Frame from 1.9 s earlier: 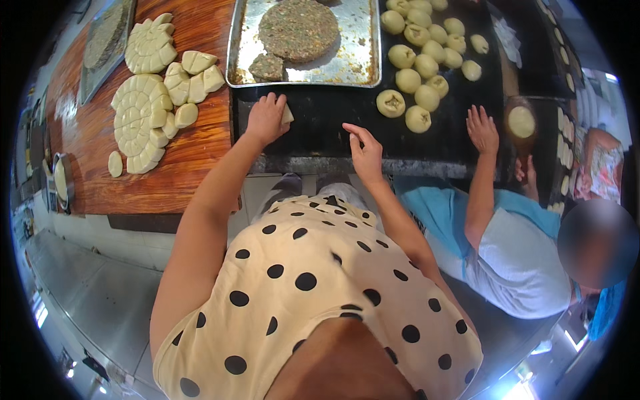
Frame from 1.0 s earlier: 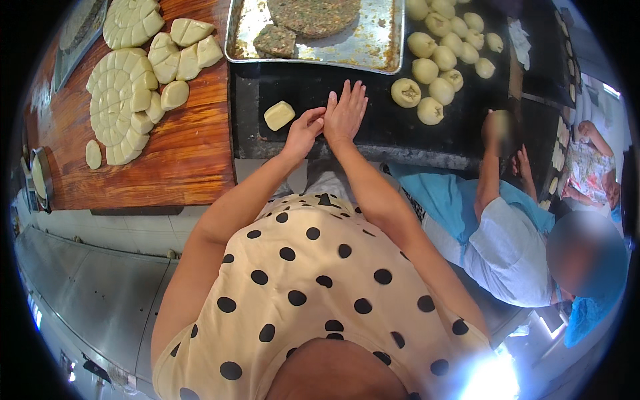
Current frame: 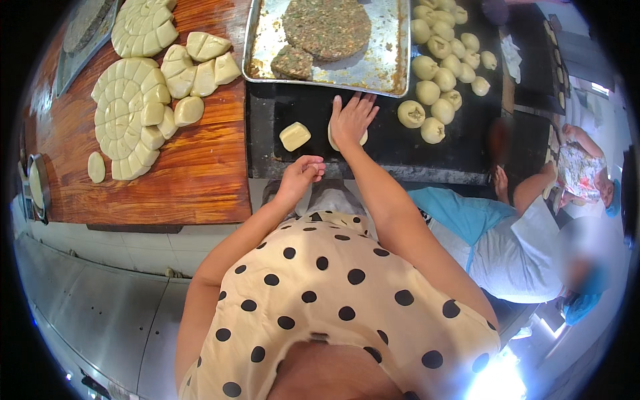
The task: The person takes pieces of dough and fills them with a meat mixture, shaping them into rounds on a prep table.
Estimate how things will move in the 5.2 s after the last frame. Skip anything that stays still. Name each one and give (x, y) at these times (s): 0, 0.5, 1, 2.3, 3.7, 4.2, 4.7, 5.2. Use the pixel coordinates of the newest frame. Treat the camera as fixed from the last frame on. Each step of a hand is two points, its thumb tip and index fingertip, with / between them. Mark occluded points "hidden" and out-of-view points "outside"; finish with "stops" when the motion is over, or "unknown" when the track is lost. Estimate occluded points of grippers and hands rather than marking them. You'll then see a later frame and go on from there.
pale dough piece: (346, 136) (345, 128) (345, 131) (264, 156) (395, 87) (409, 79) (370, 72) (375, 45)
chunk of meat filling: (291, 63) (291, 63) (291, 63) (285, 66) (398, 79) (410, 72) (371, 70) (381, 42)
left hand: (316, 163)/(320, 159) (335, 145)/(323, 137) (317, 160)/(321, 158) (247, 146)/(263, 136) (395, 58)/(393, 55) (416, 52)/(415, 49) (355, 31)/(370, 46) outside/(379, 27)
right hand: (336, 99)/(361, 91) (348, 119)/(371, 100) (350, 122)/(372, 106) (290, 70)/(292, 56) (428, 64)/(407, 52) (430, 60)/(416, 52) (415, 41)/(380, 33) (421, 24)/(398, 19)

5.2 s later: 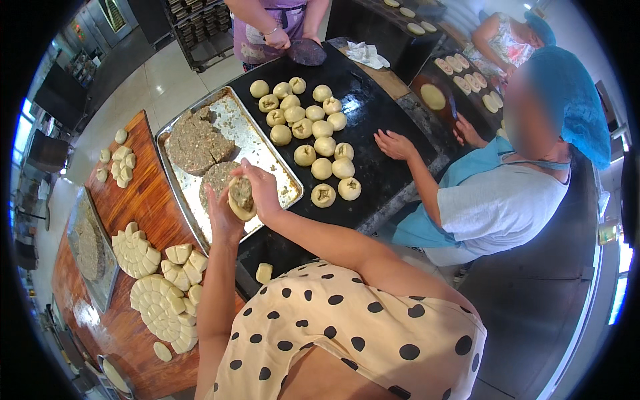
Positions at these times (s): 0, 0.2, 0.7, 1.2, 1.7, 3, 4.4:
pale dough piece: (241, 199) (240, 197) (238, 192) (236, 188) hidden (251, 210) (273, 219)
chunk of meat filling: (242, 194) hidden hidden hidden hidden hidden (272, 218)
left hand: (211, 184)/(239, 180) (211, 195)/(226, 187) (207, 194)/(224, 185) (214, 187)/(222, 178) (222, 192)/(245, 199) (236, 198)/(249, 194) (256, 214)/(268, 208)
right hand: (244, 165)/(234, 174) (227, 188)/(225, 180) (222, 192)/(217, 187) (221, 178)/(215, 178) (233, 201)/(227, 194) (245, 196)/(237, 197) (271, 240)/(267, 196)

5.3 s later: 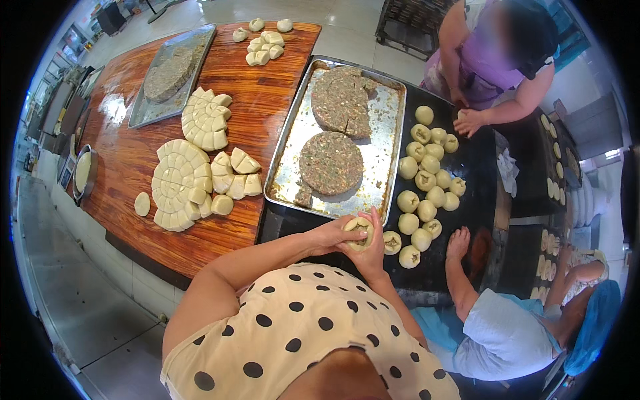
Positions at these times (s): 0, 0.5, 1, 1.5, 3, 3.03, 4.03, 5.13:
pale dough piece: (358, 234) (367, 239) (373, 261) (390, 263) (378, 263) (377, 263) (373, 253) (371, 247)
left hand: (365, 232)/(369, 224) (377, 237)/(382, 226) (387, 267)/(393, 251) (399, 252)/(405, 242) (382, 269)/(385, 252) (382, 264)/(385, 252) (372, 224)/(386, 230) (372, 223)/(384, 232)
right hand: (339, 243)/(374, 208) (346, 250)/(381, 213) (355, 264)/(381, 240) (417, 258)/(427, 229) (362, 268)/(384, 250) (362, 266)/(383, 250) (362, 246)/(373, 246) (372, 234)/(379, 232)

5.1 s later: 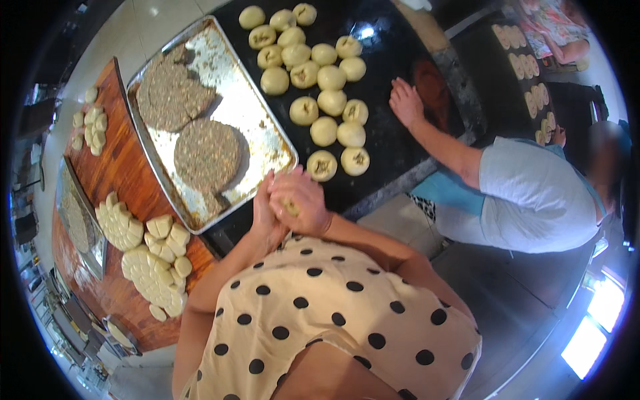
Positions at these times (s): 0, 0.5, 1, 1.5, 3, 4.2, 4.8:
pale dough piece: (290, 207) (286, 195) (278, 179) (260, 181) (310, 213) (310, 185) (388, 52)
left hand: (275, 179)/(297, 173) (282, 169)/(297, 171) (255, 144)/(275, 148) (250, 163)/(262, 157) (273, 168)/(312, 164) (291, 149)/(303, 151) (253, 199)/(258, 198)
right hand: (275, 201)/(277, 195) (269, 210)/(272, 176) (252, 179)/(252, 171) (249, 168)/(250, 154) (291, 215)/(292, 192) (312, 171)/(306, 167) (391, 62)/(396, 53)

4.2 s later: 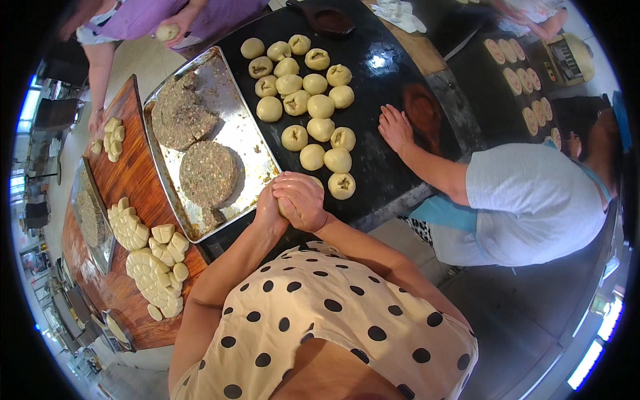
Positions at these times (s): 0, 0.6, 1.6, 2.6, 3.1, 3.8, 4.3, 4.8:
pale dough piece: (288, 207) (378, 79) stops
pale dough piece: hidden hidden (274, 247) (279, 238) (269, 246) (273, 242) (260, 255) (227, 277)
left hand: (277, 173)/(287, 175) (244, 217)/(251, 217) (275, 255)/(268, 242) (250, 275)/(256, 269) (273, 261)/(276, 257) (265, 267)/(252, 249) (242, 259)/(250, 252) (213, 273)/(225, 263)
right hand: (286, 194)/(281, 190) (377, 88)/(382, 78) (267, 227)/(272, 217) (250, 227)/(256, 208) (261, 231)/(264, 210) (270, 217)/(279, 200) (267, 259)/(268, 249) (220, 205)/(236, 204)

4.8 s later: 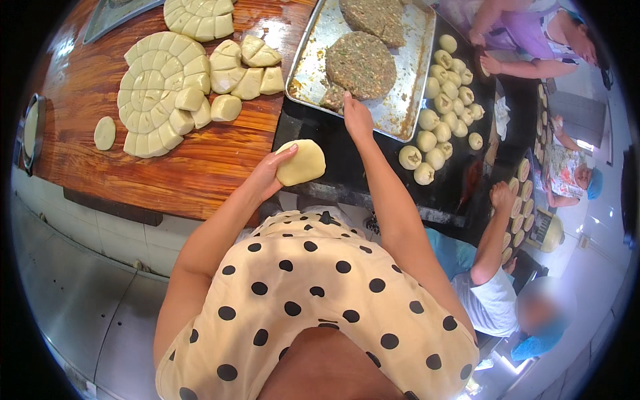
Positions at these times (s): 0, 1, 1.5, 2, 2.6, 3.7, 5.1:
pale dough piece: (300, 162) (290, 119) (384, 126) (421, 127) (404, 100) (391, 93) (399, 124)
chunk of meat filling: (334, 98) (302, 117) (392, 127) (430, 130) (413, 106) (396, 94) (400, 121)
left hand: (294, 145)/(307, 146) (279, 97)/(298, 96) (381, 106)/(384, 104) (423, 105)/(422, 105) (412, 83)/(409, 82) (393, 58)/(390, 76) (403, 93)/(404, 115)
right hand: (345, 95)/(345, 107) (300, 129)/(312, 96) (416, 123)/(403, 106) (448, 121)/(430, 112) (426, 93)/(415, 87) (415, 79)/(406, 79) (438, 114)/(430, 104)

